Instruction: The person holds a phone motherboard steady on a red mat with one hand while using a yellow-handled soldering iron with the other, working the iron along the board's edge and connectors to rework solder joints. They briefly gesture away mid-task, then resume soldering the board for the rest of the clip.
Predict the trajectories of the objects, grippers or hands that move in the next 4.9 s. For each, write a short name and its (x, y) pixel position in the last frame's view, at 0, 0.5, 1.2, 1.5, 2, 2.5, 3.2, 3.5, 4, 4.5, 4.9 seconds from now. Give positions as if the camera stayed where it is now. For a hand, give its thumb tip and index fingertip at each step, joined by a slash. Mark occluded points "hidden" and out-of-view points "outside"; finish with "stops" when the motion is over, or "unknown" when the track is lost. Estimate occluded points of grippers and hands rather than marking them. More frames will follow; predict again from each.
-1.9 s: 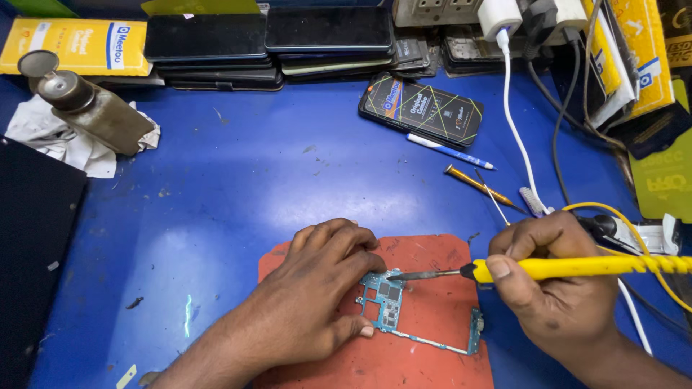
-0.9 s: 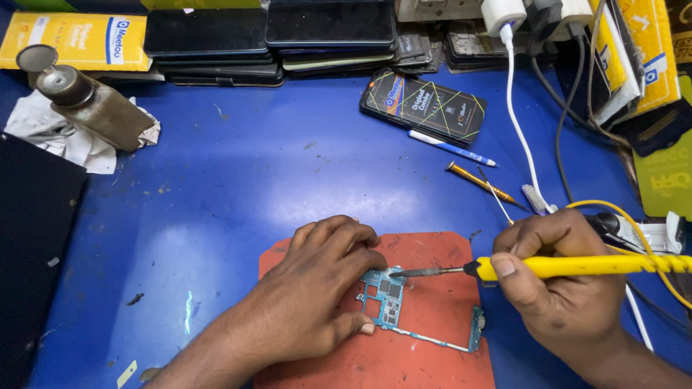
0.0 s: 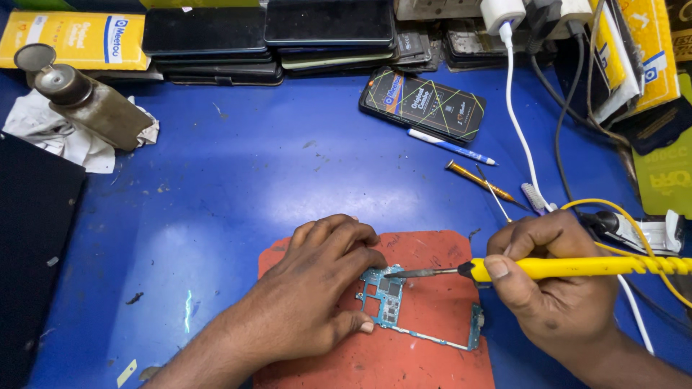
yellow-handled soldering iron: (535, 268) (545, 273) (543, 280) (541, 282) (539, 282) (540, 280) (538, 282) stops
right hand: (493, 261)/(517, 252) (506, 260)/(532, 258) (501, 271)/(525, 268) (496, 274)/(520, 271) (494, 273)/(520, 272) (499, 271)/(523, 265) (493, 273)/(518, 269) (494, 273)/(519, 269) (493, 272)/(518, 266) (498, 274)/(522, 270) (498, 273)/(522, 269)

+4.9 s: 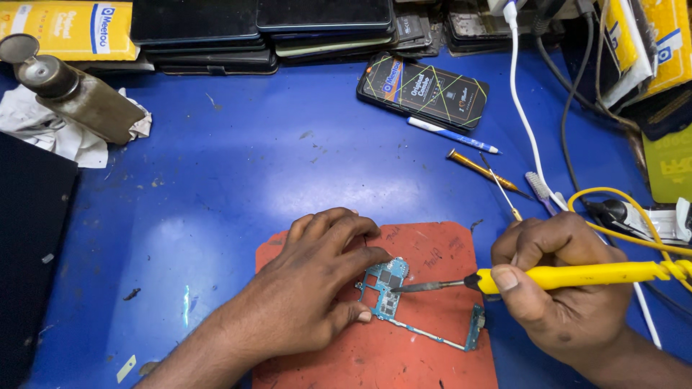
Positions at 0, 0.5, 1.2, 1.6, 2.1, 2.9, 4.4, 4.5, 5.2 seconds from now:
right hand: (502, 265)/(526, 261) (501, 263)/(525, 259) (503, 264)/(530, 261) (502, 265)/(527, 261) (499, 266)/(523, 262) (497, 266)/(521, 265) (495, 271)/(520, 267) (493, 271)/(517, 267) (489, 274)/(513, 270)

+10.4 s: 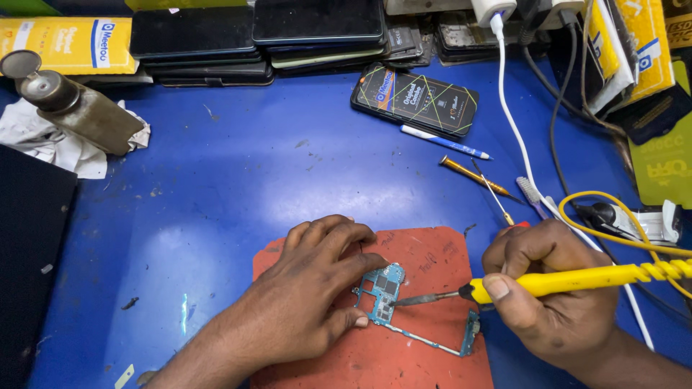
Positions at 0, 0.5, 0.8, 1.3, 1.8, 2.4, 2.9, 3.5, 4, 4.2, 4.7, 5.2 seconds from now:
right hand: (492, 273)/(515, 271) (496, 273)/(518, 270) (494, 274)/(518, 273) (496, 276)/(517, 274) (494, 274)/(514, 274) (492, 275)/(515, 274) (494, 277)/(518, 276) (491, 280)/(514, 276) (489, 282)/(513, 277) (490, 282)/(514, 277) (484, 286)/(507, 279) (483, 285)/(506, 279)

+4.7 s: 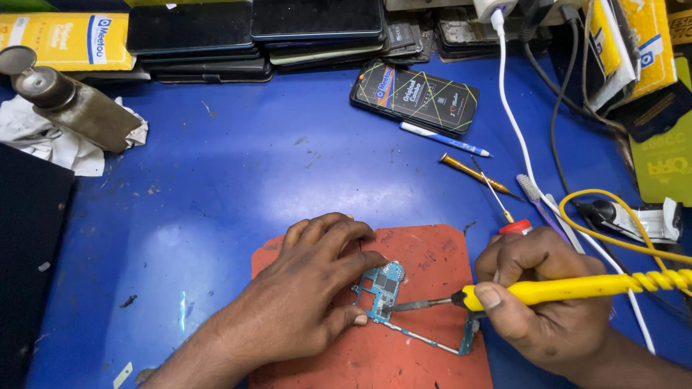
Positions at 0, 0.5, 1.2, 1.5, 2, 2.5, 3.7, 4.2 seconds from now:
yellow-handled soldering iron: (529, 292) (528, 292) (527, 290) (528, 287) (527, 285) (531, 282) (536, 278) (537, 281)
right hand: (483, 284)/(506, 277) (482, 284)/(505, 277) (481, 281)/(504, 276) (481, 279)/(506, 275) (480, 279)/(506, 273) (488, 272)/(510, 267) stops

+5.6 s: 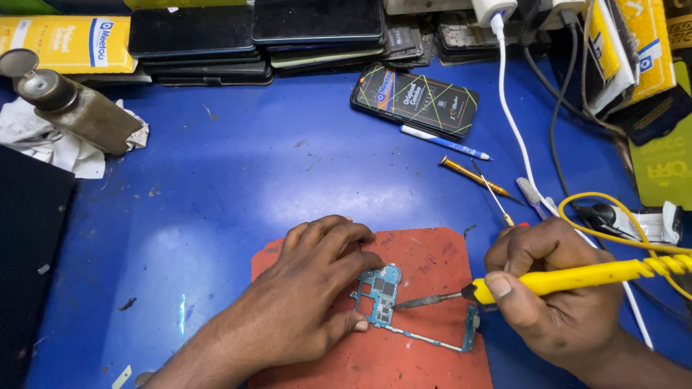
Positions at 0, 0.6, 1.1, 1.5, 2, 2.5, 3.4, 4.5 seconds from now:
yellow-handled soldering iron: (538, 282) (535, 282) (535, 281) (533, 283) (531, 287) (531, 281) (527, 290) (529, 284)
left hand: (357, 327)/(373, 266) (361, 328)/(377, 265) (361, 332)/(374, 266) (363, 330)/(376, 263) (358, 328)/(384, 274) (353, 323)/(385, 273) (354, 321)/(390, 277) (350, 320)/(386, 264)
right hand: (495, 274)/(520, 272) (487, 272)/(509, 271) (487, 275)/(511, 272) (490, 272)/(511, 270) (484, 279)/(507, 275) (487, 278)/(509, 271) (483, 283)/(505, 276) (487, 281)/(510, 272)

